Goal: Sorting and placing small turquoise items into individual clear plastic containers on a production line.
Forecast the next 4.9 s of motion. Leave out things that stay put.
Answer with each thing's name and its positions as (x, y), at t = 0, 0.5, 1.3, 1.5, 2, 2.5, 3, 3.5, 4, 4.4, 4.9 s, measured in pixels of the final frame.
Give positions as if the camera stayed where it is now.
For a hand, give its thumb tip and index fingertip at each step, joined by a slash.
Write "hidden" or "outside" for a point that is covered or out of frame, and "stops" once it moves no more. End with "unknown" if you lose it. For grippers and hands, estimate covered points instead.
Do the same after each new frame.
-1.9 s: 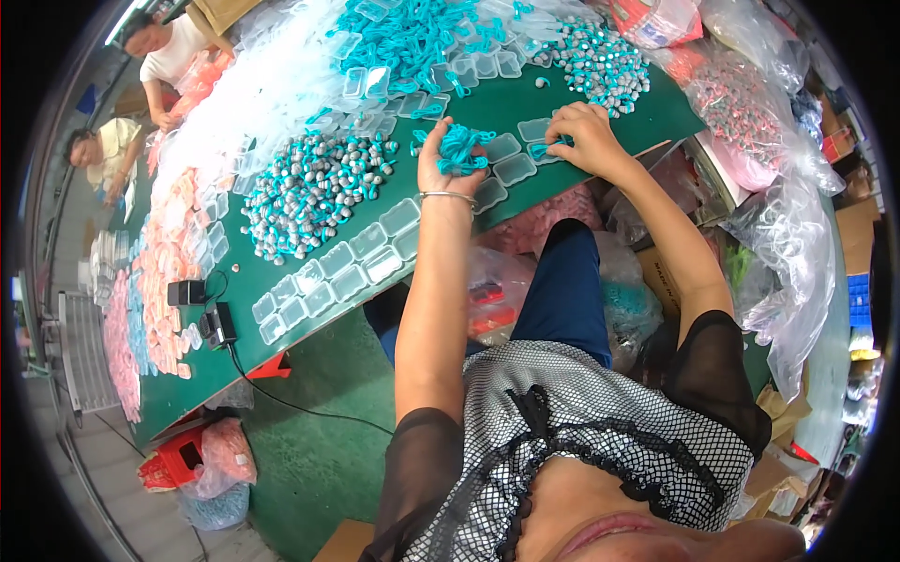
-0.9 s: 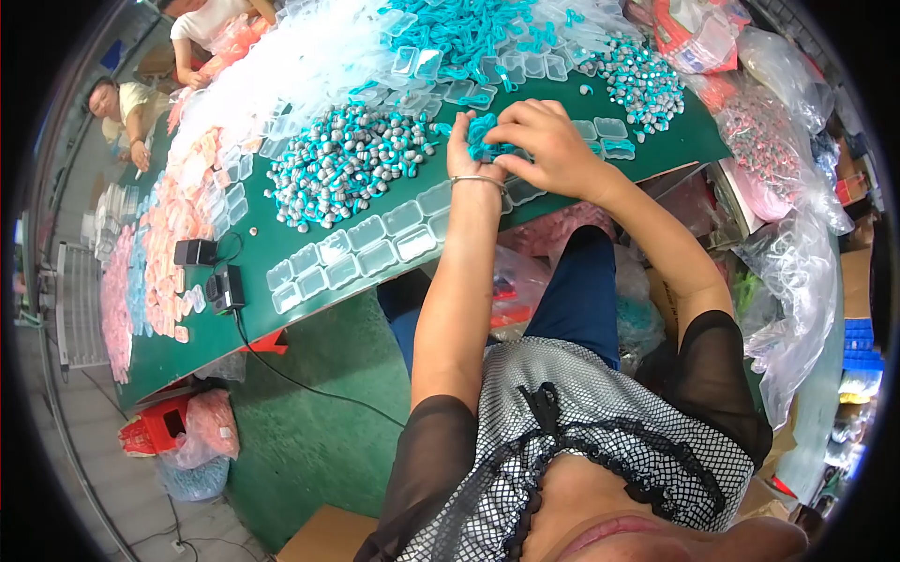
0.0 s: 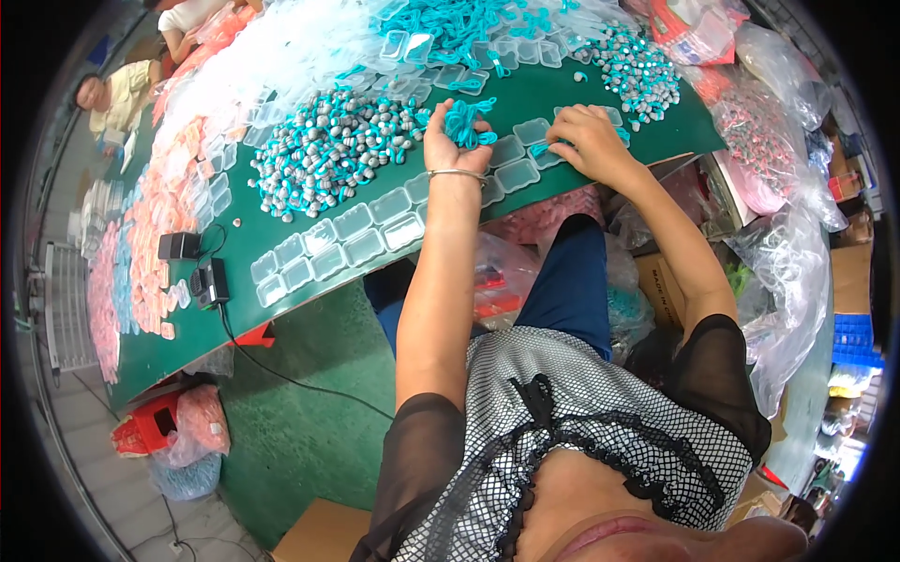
bunch of turquoise cords: (465, 124) (467, 124) (461, 126) (452, 124) (438, 128) (437, 131) (425, 139) (400, 144) (401, 149) (376, 157) (352, 173)
folded turquoise cord: hidden hidden (478, 124) (487, 114) (510, 172) (510, 170) (505, 171) (500, 172) stops
folded turquoise cord: hidden hidden hidden hidden hidden hidden (442, 151) (478, 187) (479, 188) (479, 188) hidden
folded turquoise cord: hidden hidden hidden hidden hidden hidden hidden hidden hidden (403, 164) (433, 200)
left hand: (436, 102)/(447, 102) (431, 105)/(446, 102) (426, 109)/(448, 102) (421, 108)/(435, 99) (407, 112)/(418, 102) (404, 114)/(417, 104) (389, 121)/(408, 118) (365, 131)/(381, 123) (366, 135)/(382, 127) (343, 148)/(359, 142) (324, 164)/(337, 157)
right hand: (555, 150)/(554, 142) (505, 136)/(499, 125) (500, 121)/(490, 106) (508, 119)/(502, 104) (524, 174)/(521, 164) (523, 171)/(521, 162) (457, 154)/(444, 138) (498, 184)/(491, 179) (469, 170)/(466, 160) (424, 162)/(412, 149) (457, 199)/(451, 190)

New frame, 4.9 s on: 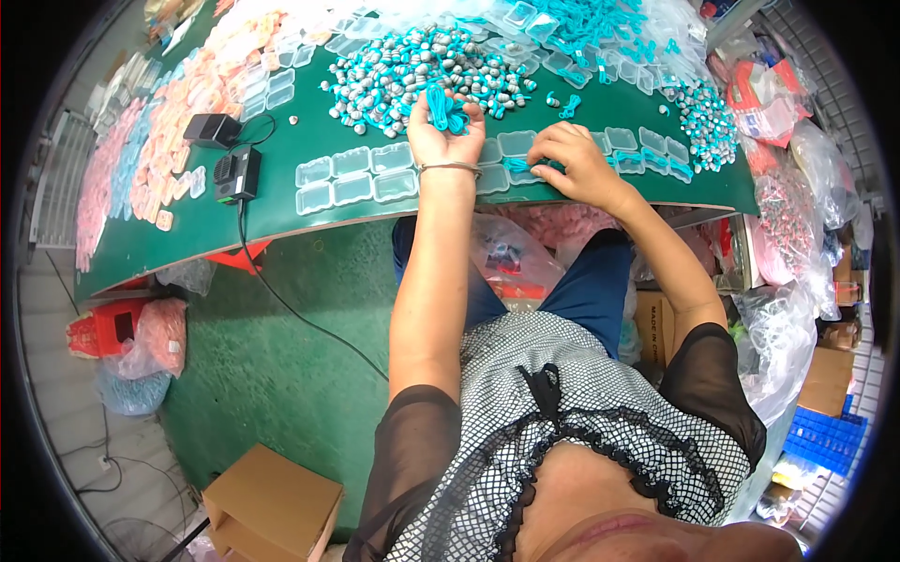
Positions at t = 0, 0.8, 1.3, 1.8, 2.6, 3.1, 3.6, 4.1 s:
bunch of turquoise cords: (444, 110) (449, 114) (426, 119) (399, 125) (411, 128) (401, 140) (358, 151) (359, 150)
folded turquoise cord: hidden hidden (452, 122) (481, 175) (482, 172) (477, 178) hidden hidden
folded turquoise cord: hidden hidden hidden hidden hidden (410, 140) (435, 175) (437, 180)
left hand: (419, 91)/(436, 89) (423, 94)/(442, 94) (395, 101)/(412, 99) (369, 111)/(381, 109) (385, 109)/(392, 104) (369, 114)/(385, 110) (330, 131)/(340, 126) (335, 131)/(343, 126)
right hand: (540, 172)/(537, 161) (520, 144)/(516, 130) (475, 121)/(465, 106) (505, 170)/(502, 163) (488, 167)/(485, 154) (420, 143)/(410, 132) (452, 178)/(448, 166) (449, 183)/(450, 171)

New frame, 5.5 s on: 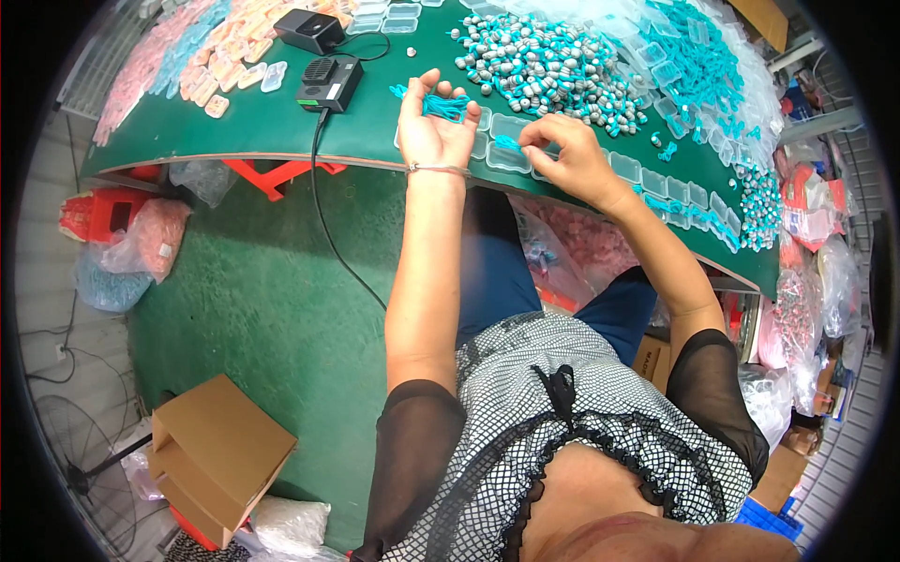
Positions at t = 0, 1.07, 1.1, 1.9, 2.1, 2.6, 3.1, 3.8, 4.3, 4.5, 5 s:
bunch of turquoise cords: (440, 105) (441, 104) (439, 104) (410, 121) (392, 123) (401, 124) hidden hidden hidden hidden hidden
folded turquoise cord: hidden (462, 107) (460, 108) (458, 97) (458, 127) (462, 133) stops
folded turquoise cord: hidden hidden hidden hidden hidden hidden (414, 108) (411, 129) (394, 130) (385, 126) (412, 130)
left hand: (411, 79)/(431, 74) (417, 80)/(449, 66) (414, 81)/(446, 66) (390, 91)/(411, 83) (369, 94)/(387, 87) (386, 92)/(401, 87) (436, 111)/(435, 102) (411, 150)/(404, 112) (407, 148)/(398, 112) (394, 147)/(377, 94) (538, 111)/(548, 74)
right hand: (528, 149)/(527, 143) (465, 114)/(462, 95) (464, 115)/(461, 96) (475, 103)/(471, 93) (473, 131)/(474, 125) (475, 137)/(475, 134) (436, 100)/(423, 87) (431, 127)/(430, 120) (413, 140)/(412, 130) (409, 135)/(410, 119) (638, 63)/(634, 50)

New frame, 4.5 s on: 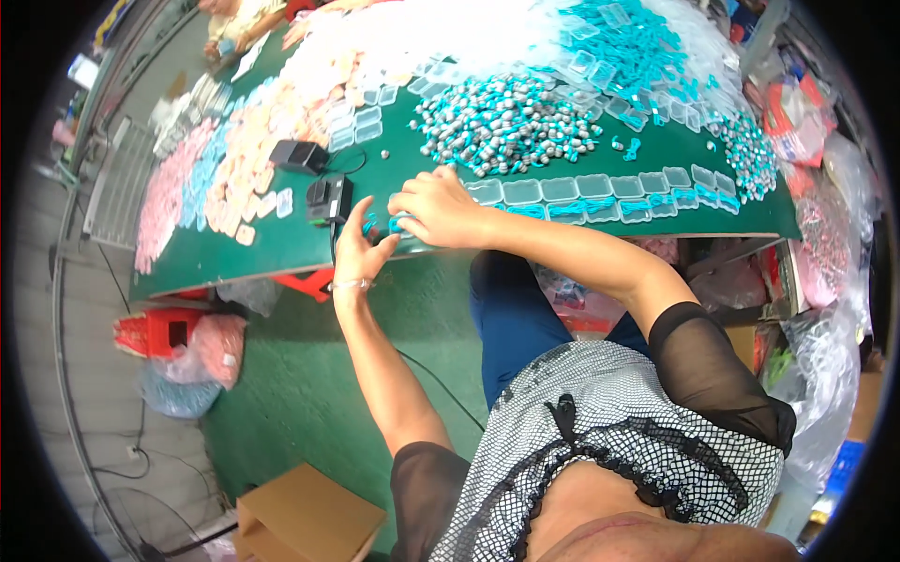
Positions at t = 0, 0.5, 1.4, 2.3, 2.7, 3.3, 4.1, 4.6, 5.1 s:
folded turquoise cord: (382, 225) (407, 222) stops
gray and turquoise earplug: hidden hidden (726, 154) (716, 166) (720, 201) (716, 201) (725, 206) (725, 206) hidden
gray and turquoise earplug: hidden hidden hidden (644, 169) (716, 198) (716, 201) (715, 204) (715, 204) hidden
gray and turquoise earplug: hidden hidden hidden hidden hidden hidden hidden (746, 177) (721, 196)
left hand: (397, 239)/(369, 199) (496, 171)/(490, 136) (566, 165)/(568, 153) (644, 177)/(641, 165) (716, 200)/(718, 195) (712, 196)/(714, 193) (643, 157)/(638, 147) (581, 146)/(572, 140) (596, 144)/(601, 142)
right hand: (403, 227)/(399, 213) (563, 84)/(558, 72) (728, 157)/(725, 153) (724, 174)/(723, 163) (731, 212)/(735, 202) (729, 210)/(730, 202) (740, 184)/(740, 185) (739, 177)/(739, 172) (725, 198)/(726, 190)

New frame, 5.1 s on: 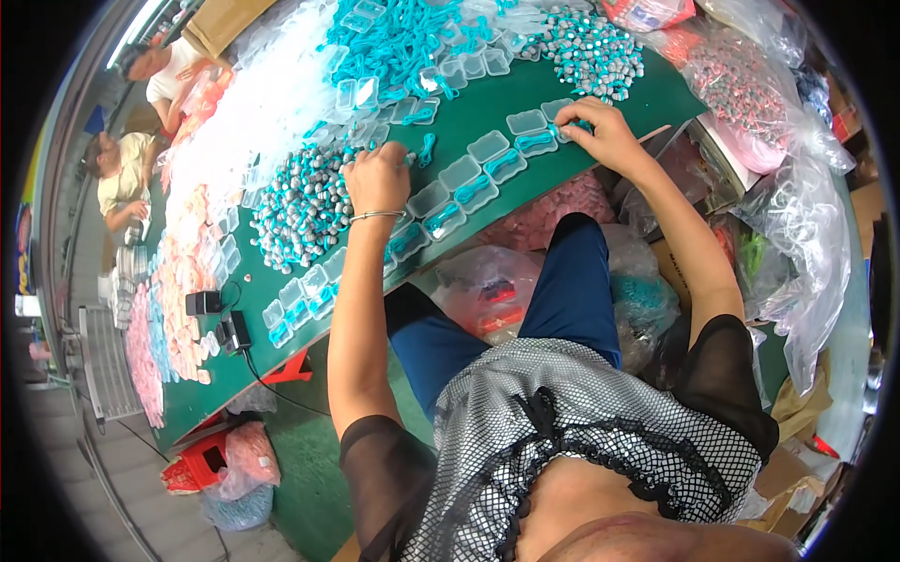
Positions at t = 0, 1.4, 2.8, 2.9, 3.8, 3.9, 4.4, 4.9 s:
gray and turquoise earplug: hidden hidden hidden hidden hidden hidden (616, 94) (572, 116)
left hand: (396, 165)/(400, 159) (528, 145)/(528, 132) (525, 147)/(525, 144) (524, 146)/(524, 142) (518, 134)/(518, 125) (505, 135)/(505, 126) (374, 176)/(374, 166) (415, 157)/(414, 154)
right hand: (568, 127)/(564, 117) (553, 143)/(553, 136) (554, 138)/(551, 137) (555, 139)/(552, 137) (609, 99)/(603, 91) (606, 106)/(601, 97) (615, 95)/(613, 88) (577, 109)/(567, 108)

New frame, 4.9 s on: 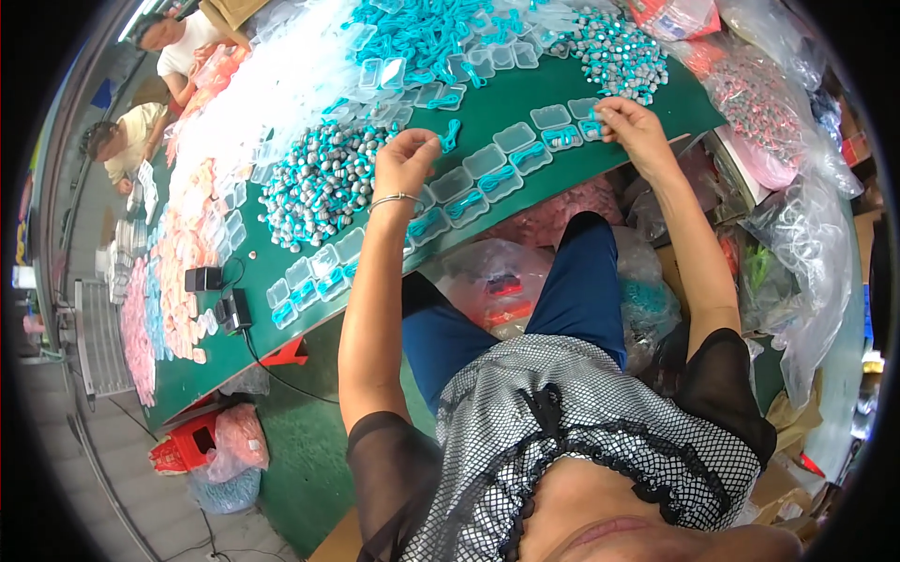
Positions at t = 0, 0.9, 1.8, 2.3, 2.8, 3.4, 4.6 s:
gray and turquoise earplug: (598, 115) (541, 151) hidden hidden hidden hidden hidden
gray and turquoise earplug: hidden hidden hidden (422, 131) (428, 136) (488, 170) hidden
gray and turquoise earplug: hidden hidden hidden (639, 102) (616, 112) (535, 159) hidden
left hand: (438, 142)/(437, 139) (523, 164)/(522, 162) (445, 138)/(445, 127) (425, 132)/(427, 122) (438, 142)/(427, 129) (487, 179)/(481, 170) (494, 188)/(496, 184)
right hand: (603, 109)/(593, 108) (551, 156)/(546, 154) (575, 140)/(574, 130) (644, 111)/(645, 104) (616, 114)/(619, 106) (547, 165)/(542, 152) (520, 180)/(516, 172)

